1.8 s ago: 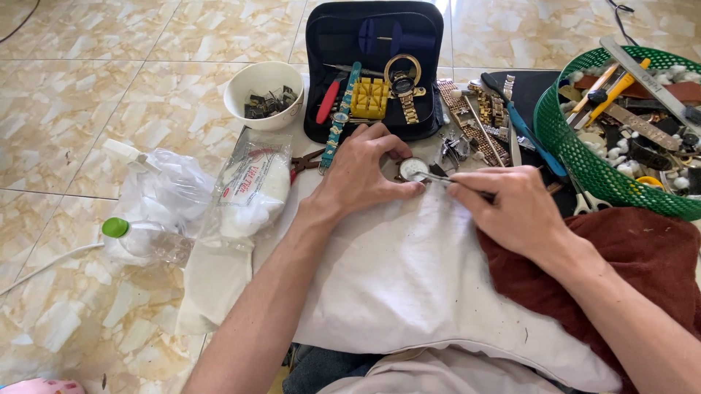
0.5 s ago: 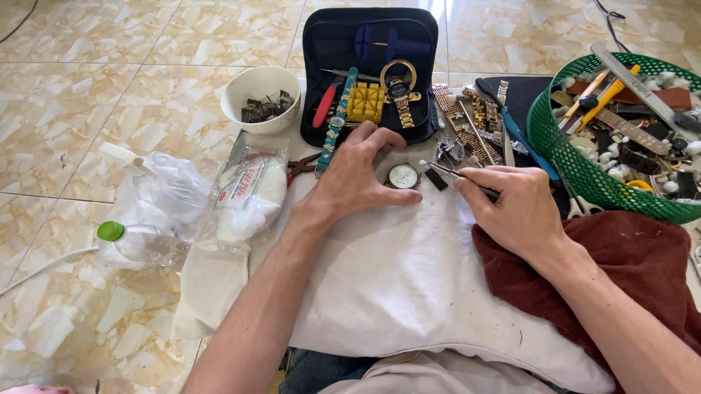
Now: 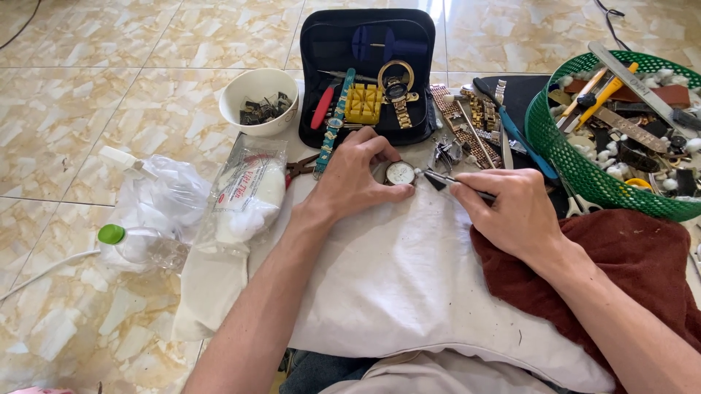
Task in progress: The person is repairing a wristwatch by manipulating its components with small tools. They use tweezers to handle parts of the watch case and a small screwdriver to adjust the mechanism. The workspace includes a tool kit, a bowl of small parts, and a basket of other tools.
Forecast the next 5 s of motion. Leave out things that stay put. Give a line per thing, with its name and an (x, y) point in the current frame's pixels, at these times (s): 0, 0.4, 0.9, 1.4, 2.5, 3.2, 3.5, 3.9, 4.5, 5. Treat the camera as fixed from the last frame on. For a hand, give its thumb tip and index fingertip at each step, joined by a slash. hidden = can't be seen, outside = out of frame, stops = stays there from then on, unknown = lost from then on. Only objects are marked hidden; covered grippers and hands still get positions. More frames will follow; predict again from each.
left hand: (411, 192)/(397, 163) (412, 197)/(404, 155) (407, 194)/(396, 162) (414, 189)/(386, 167) (404, 189)/(398, 150) (405, 186)/(383, 168) (409, 190)/(390, 153) (405, 189)/(393, 159) stops

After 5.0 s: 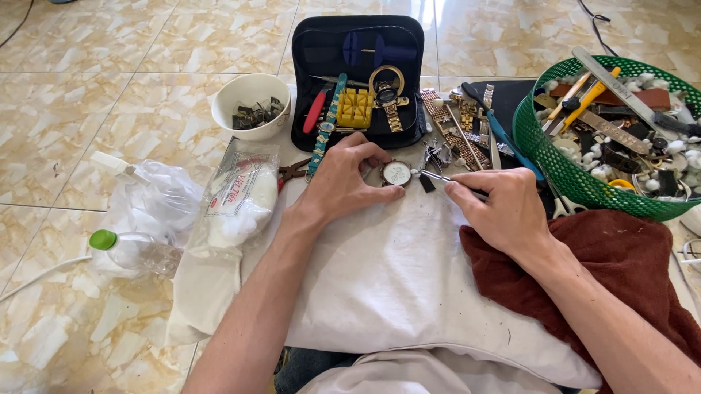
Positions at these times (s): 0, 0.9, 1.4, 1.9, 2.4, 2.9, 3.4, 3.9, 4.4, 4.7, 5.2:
metal tweezers: (447, 182) (434, 179) (437, 180) (444, 191) (444, 191) (444, 191) (444, 191) (444, 191) (444, 160) hidden hidden
silver metal watch band: (437, 155) (437, 155) (437, 155) (437, 155) (437, 155) (437, 155) (437, 155) (437, 155) (451, 147) (462, 145) hidden
left hand: (400, 194)/(388, 164) (402, 188)/(390, 147) (397, 178)/(387, 158) (395, 178)/(385, 162) (396, 175)/(387, 162) (396, 175)/(386, 162) (396, 176)/(388, 163) (399, 191)/(390, 157) (400, 192)/(387, 162) stops
right hand: (456, 185)/(448, 179) (442, 183)/(437, 178) (437, 185)/(448, 175) (444, 126)/(447, 111) (447, 124)/(457, 114) (457, 113)/(462, 114) (466, 129)/(482, 125) (456, 149)/(461, 147) (448, 173)/(459, 171) (465, 162)/(470, 140) (425, 182)/(428, 164)

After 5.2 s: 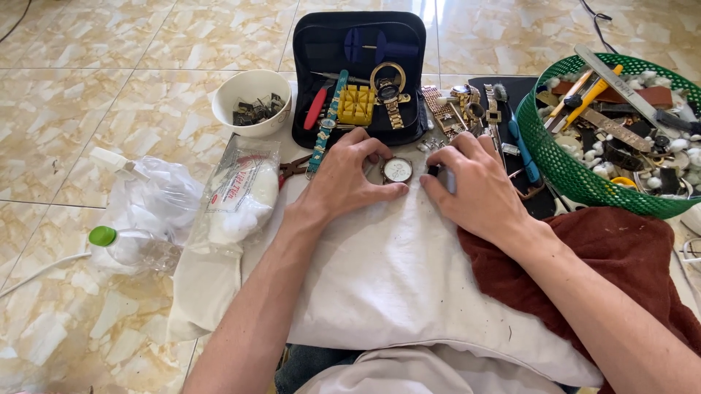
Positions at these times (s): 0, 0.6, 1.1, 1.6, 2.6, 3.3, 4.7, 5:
small black rectangular block: (433, 171) (425, 151) (450, 151) (431, 147) (446, 153) hidden (423, 153) (423, 156)
left hand: (402, 191)/(389, 160) (404, 193)/(392, 158) (402, 190)/(388, 160) (402, 188)/(390, 160) (403, 188)/(391, 161) (401, 187)/(390, 160) (422, 197)/(420, 152) (421, 193)/(418, 155)
right hand: (426, 179)/(430, 161) (421, 163)/(417, 146) (453, 159)/(435, 146) (434, 158)/(426, 142) (442, 159)/(430, 151) (476, 164)/(468, 156) (427, 160)/(424, 145) (431, 157)/(424, 147)

